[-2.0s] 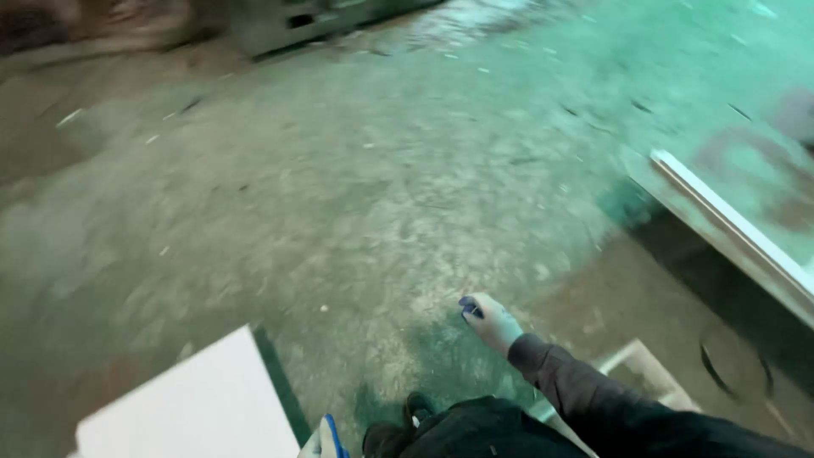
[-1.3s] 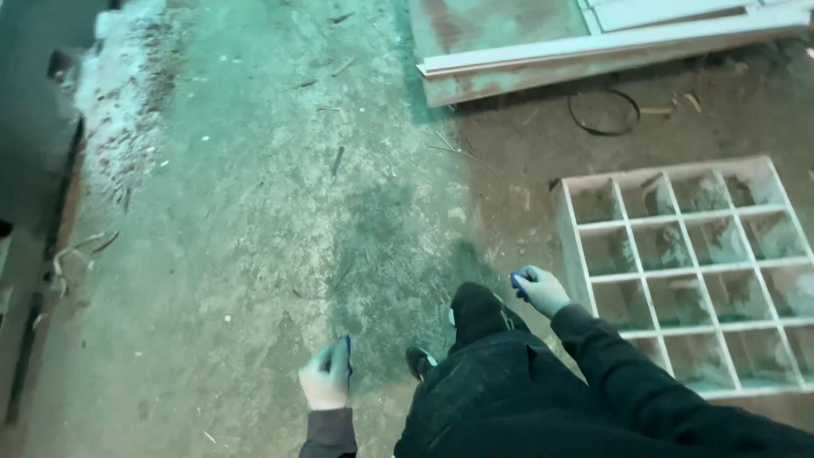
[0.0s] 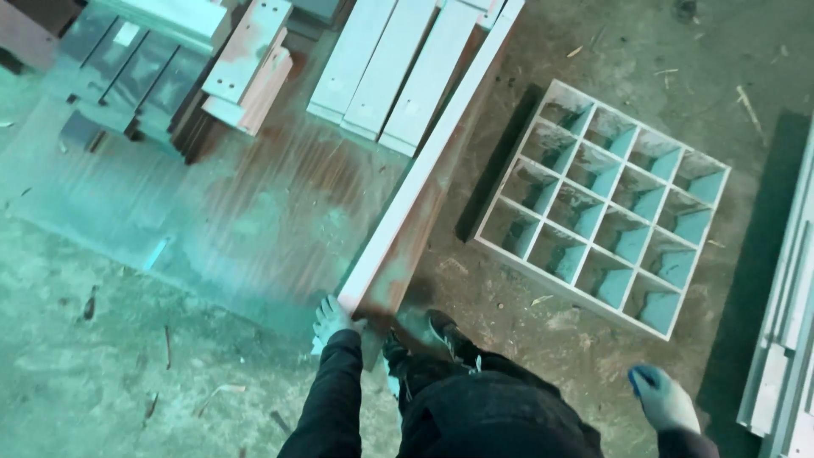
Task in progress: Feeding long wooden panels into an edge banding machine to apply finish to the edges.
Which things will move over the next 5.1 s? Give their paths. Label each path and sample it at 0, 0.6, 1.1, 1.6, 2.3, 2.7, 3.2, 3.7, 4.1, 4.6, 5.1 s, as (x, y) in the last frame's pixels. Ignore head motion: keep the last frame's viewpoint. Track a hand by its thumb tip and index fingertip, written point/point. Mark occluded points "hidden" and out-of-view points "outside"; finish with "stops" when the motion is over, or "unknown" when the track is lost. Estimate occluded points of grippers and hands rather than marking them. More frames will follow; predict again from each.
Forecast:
long white wooden strip: (435, 142) (414, 180) (487, 328) outside outside outside outside outside outside outside outside
left hand: (368, 322)/(331, 294) (348, 326)/(329, 309) outside outside outside outside outside outside outside outside outside
right hand: (628, 371)/(629, 370) (538, 332)/(540, 329) (533, 187)/(494, 193) outside outside outside outside outside outside outside outside

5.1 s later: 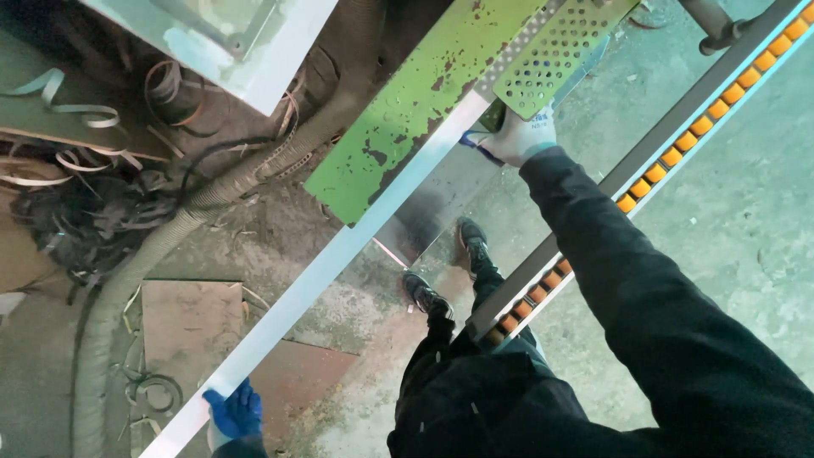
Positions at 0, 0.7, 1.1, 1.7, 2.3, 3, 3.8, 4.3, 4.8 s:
long white wooden strip: (343, 248) (342, 241) (363, 220) (401, 175) (410, 152) (441, 108) hidden hidden hidden
left hand: (202, 383)/(232, 367) (263, 312)/(292, 323) (290, 329)/(270, 317) (345, 251)/(340, 243) (374, 219)/(371, 207) (418, 355)/(414, 339) (609, 246)/(605, 197) (721, 112)/(736, 61) outside
right hand: (466, 133)/(500, 73) (375, 252)/(399, 189) (402, 205)/(452, 133) (386, 238)/(411, 180) (422, 175)/(463, 119) (449, 152)/(479, 101) (762, 294)/(765, 282) outside outside

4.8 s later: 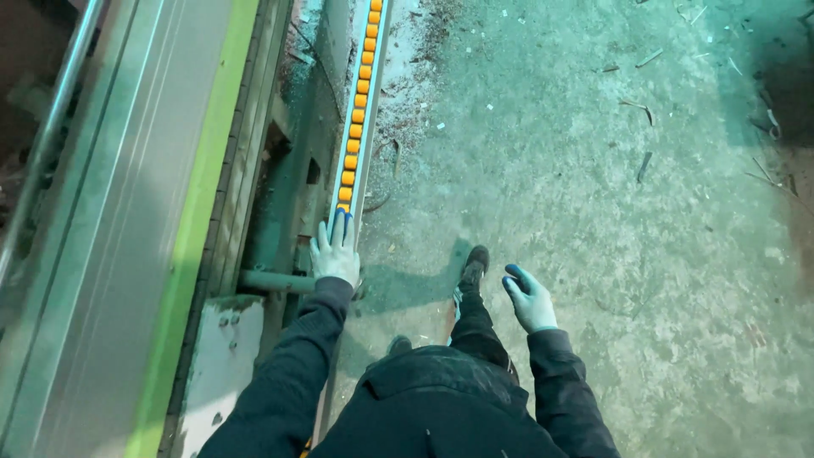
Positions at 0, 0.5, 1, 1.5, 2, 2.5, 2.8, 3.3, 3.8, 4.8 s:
left hand: (356, 257)/(351, 220) (371, 158)/(377, 134) (392, 27)/(398, 12) outside outside outside outside outside outside outside
right hand: (506, 277)/(509, 264) (577, 60)/(573, 56) outside outside outside outside outside outside outside outside

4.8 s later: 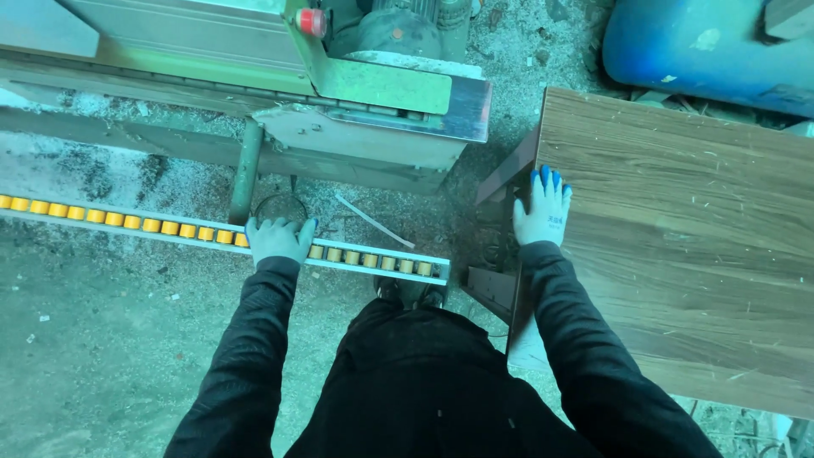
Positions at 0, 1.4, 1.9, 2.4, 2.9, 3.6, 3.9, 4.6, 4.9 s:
long white wooden strip: hidden hidden hidden (513, 91) (513, 91) (513, 91) (513, 91) (577, 54) (585, 55)
right hand: (516, 198)/(533, 169) (522, 188)/(546, 170) (523, 189)/(545, 172) (524, 190)/(547, 173) (525, 190)/(549, 173) (525, 189)/(547, 173) (524, 190)/(544, 174) (502, 93)/(517, 55) (505, 97)/(514, 58)

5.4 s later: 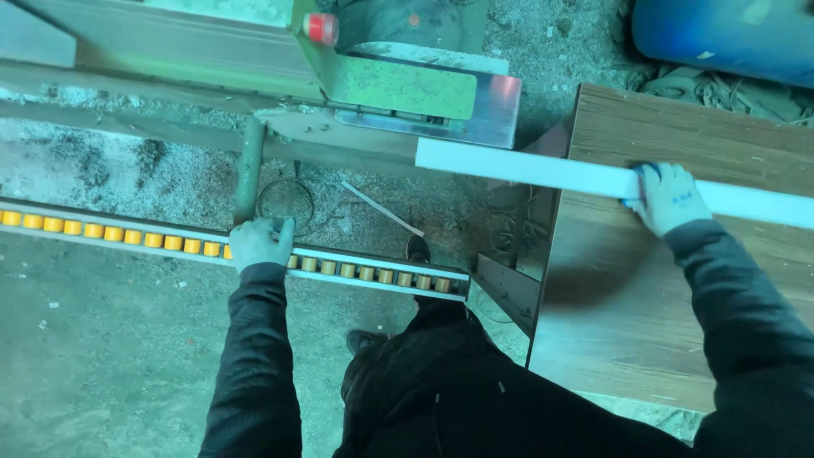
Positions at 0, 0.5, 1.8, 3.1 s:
long white wooden strip: (661, 188) (259, 440) outside outside
left hand: (291, 221)/(283, 226) (324, 368)/(323, 343) outside outside
right hand: (624, 198)/(634, 165) (336, 359)/(328, 313) outside outside

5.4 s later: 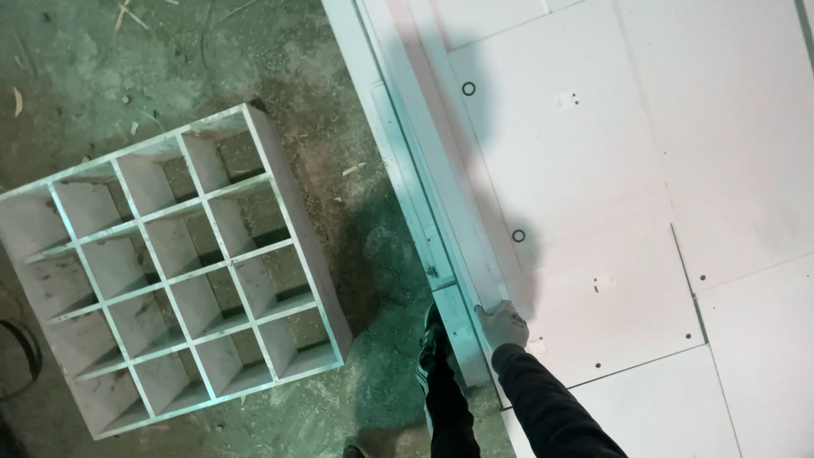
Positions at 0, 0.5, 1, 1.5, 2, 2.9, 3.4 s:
long white wooden strip: (439, 172) (444, 164) (438, 110) (438, 110) hidden hidden hidden
right hand: (474, 306)/(496, 310) (474, 313)/(491, 319) (362, 429)/(379, 398) outside outside outside outside

